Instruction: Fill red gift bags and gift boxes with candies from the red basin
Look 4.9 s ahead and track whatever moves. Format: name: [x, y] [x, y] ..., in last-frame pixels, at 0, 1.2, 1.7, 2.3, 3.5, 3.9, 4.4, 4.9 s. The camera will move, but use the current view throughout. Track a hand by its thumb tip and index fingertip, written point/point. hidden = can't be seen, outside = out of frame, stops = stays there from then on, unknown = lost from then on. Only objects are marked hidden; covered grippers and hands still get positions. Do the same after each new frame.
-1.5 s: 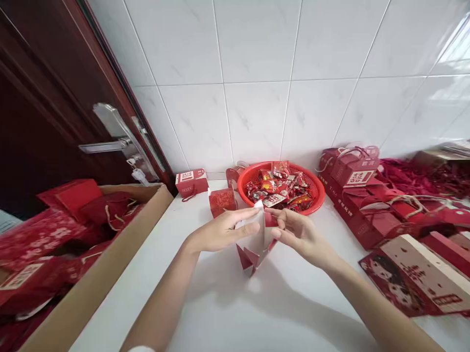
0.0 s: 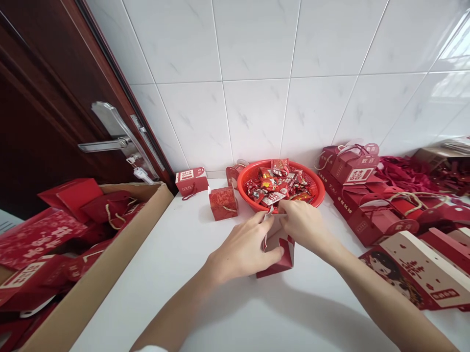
red floral gift box with gold characters: [276, 250] [275, 239] [272, 236] [280, 242] [287, 242] stops
left hand: [279, 247]/[279, 234] [275, 232]/[279, 212] [284, 232]/[274, 201] [266, 225]/[267, 206] [273, 224]/[275, 224] [281, 242]/[278, 218] [283, 239]/[280, 215] [292, 237]/[279, 221]
right hand: [290, 218]/[284, 221] [283, 205]/[277, 201] [283, 208]/[279, 210] [276, 207]/[273, 211] [276, 220]/[271, 222] [299, 219]/[279, 209] [290, 229]/[276, 207] [288, 225]/[277, 208]

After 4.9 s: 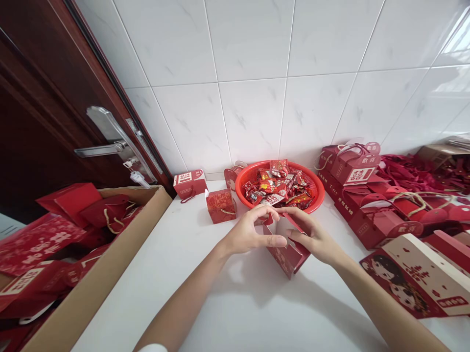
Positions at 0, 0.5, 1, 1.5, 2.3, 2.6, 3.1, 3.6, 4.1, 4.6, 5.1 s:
red floral gift box with gold characters: [287, 246] [289, 249] [283, 247] [282, 246] [287, 246] [287, 247] [289, 250] [288, 250] [286, 257] [286, 260] [291, 269]
left hand: [289, 242]/[276, 225] [279, 226]/[280, 220] [257, 225]/[261, 229] [257, 220]/[266, 218] [284, 221]/[277, 231] [278, 227]/[277, 230] [287, 228]/[280, 222] [285, 227]/[285, 217] [287, 229]/[294, 224] [287, 227]/[292, 224] [291, 242]/[283, 217]
right hand: [286, 229]/[274, 212] [284, 228]/[274, 216] [279, 219]/[271, 219] [277, 223]/[271, 217] [286, 221]/[277, 213] [289, 224]/[278, 211] [292, 219]/[280, 211] [297, 224]/[282, 212] [293, 242]/[291, 230] [294, 245]/[292, 242] [290, 246]/[305, 260]

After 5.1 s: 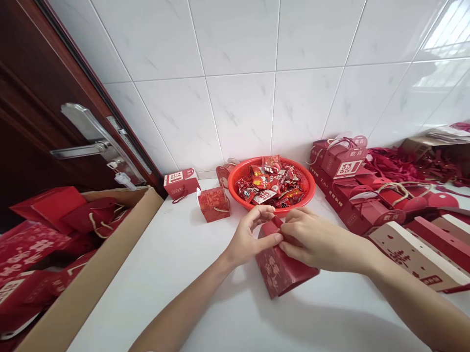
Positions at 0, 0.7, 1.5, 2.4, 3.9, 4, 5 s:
red floral gift box with gold characters: [283, 262] [278, 260] [276, 260] [273, 252] stops
left hand: [283, 237]/[275, 213] [277, 238]/[269, 212] [269, 245]/[278, 223] [273, 280]/[280, 223] [273, 242]/[274, 219] [273, 242]/[272, 216] [267, 237]/[272, 224]
right hand: [282, 241]/[296, 253] [277, 234]/[283, 230] [278, 216]/[285, 229] [267, 261]/[259, 226] [284, 257]/[278, 259] [282, 254]/[268, 240] [274, 246]/[271, 216]

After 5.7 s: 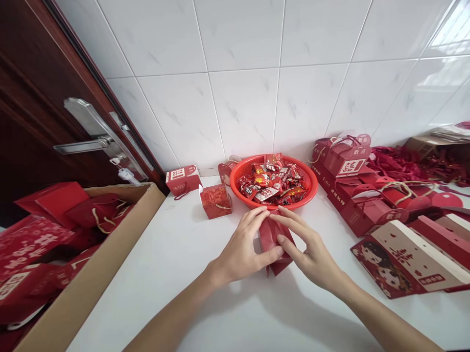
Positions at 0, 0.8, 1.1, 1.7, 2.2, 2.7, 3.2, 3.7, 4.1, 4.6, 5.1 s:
red floral gift box with gold characters: [276, 244] [280, 244] [280, 244] [279, 243] [280, 240] [270, 246] [272, 228] [272, 256] [263, 239] [266, 237] [264, 247]
left hand: [283, 249]/[274, 210] [289, 249]/[276, 211] [290, 248]/[276, 211] [287, 247]/[272, 209] [286, 267]/[268, 209] [248, 219]/[262, 204] [240, 204]/[265, 218] [255, 229]/[254, 233] [276, 258]/[264, 223] [276, 257]/[268, 222] [250, 226]/[257, 219]
right hand: [280, 236]/[269, 217] [286, 229]/[275, 216] [289, 228]/[277, 216] [283, 226]/[272, 211] [292, 224]/[280, 208] [317, 228]/[294, 204] [300, 239]/[284, 219] [281, 245]/[299, 261] [267, 247]/[279, 265] [278, 227]/[276, 208] [280, 221]/[278, 215]

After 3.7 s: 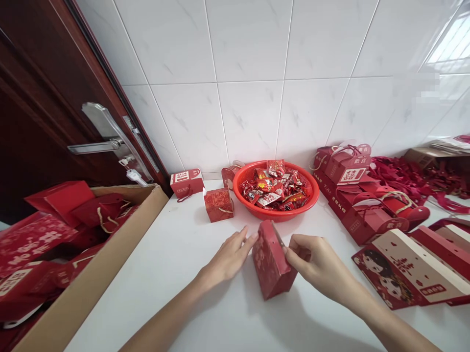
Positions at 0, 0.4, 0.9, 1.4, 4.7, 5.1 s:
red floral gift box with gold characters: [273, 261] [265, 244] [268, 241] [266, 252] [269, 232] [269, 232]
left hand: [258, 233]/[256, 237] [279, 261]/[268, 227] [279, 261]/[271, 226] [254, 230]/[260, 223] unknown
right hand: [284, 249]/[302, 265] [270, 251]/[281, 270] [280, 231]/[279, 212] [283, 225]/[281, 220] [289, 176]/[286, 173] [282, 178]/[290, 180]

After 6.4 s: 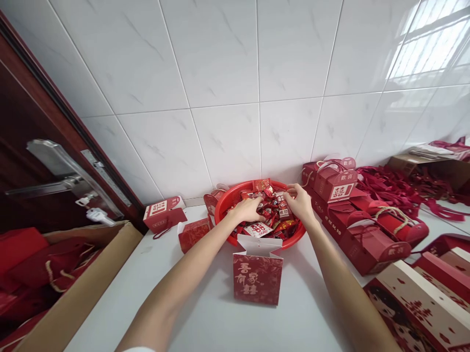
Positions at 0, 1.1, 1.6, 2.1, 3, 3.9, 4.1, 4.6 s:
bunch of red and white wrapped candies: [283, 202] [280, 198] [279, 201] [268, 203] [274, 204] [274, 204] [277, 204] [283, 198]
red wrapped candy: hidden [255, 209] [249, 194] [257, 195] [258, 203] hidden hidden hidden
left hand: [265, 221]/[264, 198] [257, 219]/[259, 214] [256, 197]/[256, 194] [264, 198]/[262, 193] [254, 201]/[258, 199] [261, 215]/[269, 212] [266, 220]/[271, 217] [264, 216]/[266, 217]
right hand: [285, 192]/[285, 189] [281, 195]/[282, 197] [282, 197]/[280, 197] [263, 203]/[265, 193] [269, 205]/[272, 200] [272, 203]/[278, 200] [275, 202]/[278, 194] [282, 195]/[286, 192]

